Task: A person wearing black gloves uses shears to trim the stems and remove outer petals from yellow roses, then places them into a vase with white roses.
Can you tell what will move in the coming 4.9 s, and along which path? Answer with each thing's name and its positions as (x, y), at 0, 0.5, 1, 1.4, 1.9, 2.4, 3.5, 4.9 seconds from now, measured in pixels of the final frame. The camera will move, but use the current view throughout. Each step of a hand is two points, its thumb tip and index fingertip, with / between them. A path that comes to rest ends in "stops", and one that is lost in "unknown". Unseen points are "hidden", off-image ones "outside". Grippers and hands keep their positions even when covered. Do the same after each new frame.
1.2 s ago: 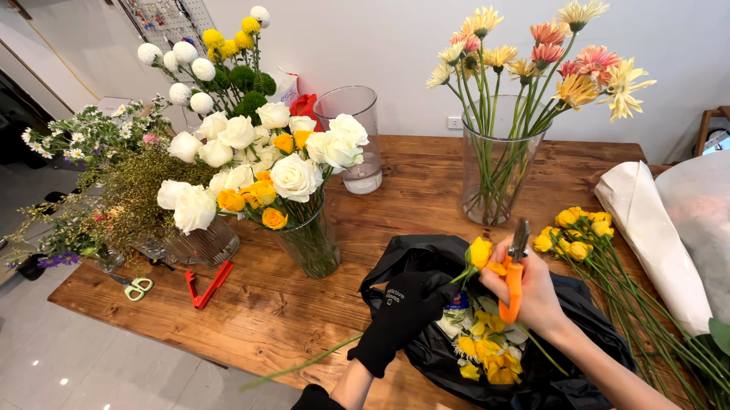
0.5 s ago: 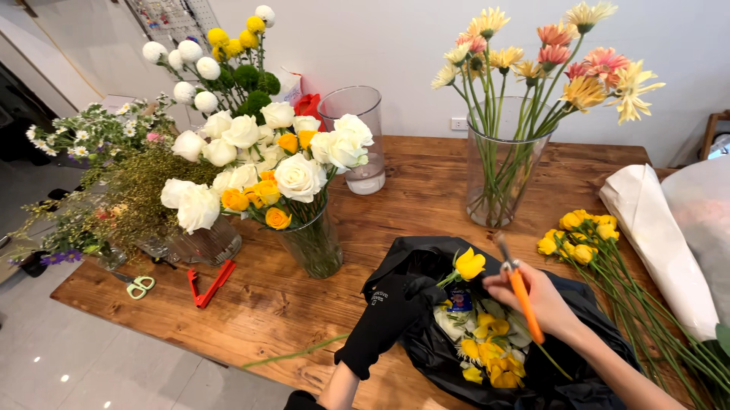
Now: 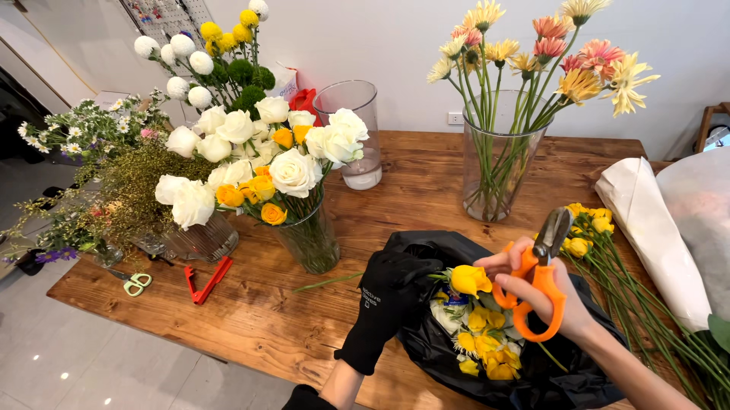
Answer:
long-stemmed yellow rose: (469, 280) (425, 292) (2, 153) (248, 98) (270, 137) (271, 148) (269, 177) hidden
orange-handled shears: (538, 273) (499, 284) (536, 277) (548, 280) (562, 284) (558, 281) (499, 285) (334, 181)
bunch of white and yellow roses: (275, 172) (275, 172) (275, 172) (275, 172) (275, 172) (275, 172) (275, 172) (256, 148)
left hand: (431, 276)/(437, 266) (415, 280)/(423, 267) (126, 168)/(139, 159) (233, 127)/(231, 118) (274, 164)/(271, 165) (236, 147)/(228, 122) (284, 188)/(284, 198) (266, 209)/(249, 203)
right hand: (500, 275)/(514, 272) (454, 290)/(471, 280) (503, 281)/(508, 272) (513, 279)/(523, 278) (528, 287)/(538, 286) (525, 288)/(534, 285) (473, 293)/(479, 279) (318, 180)/(322, 171)

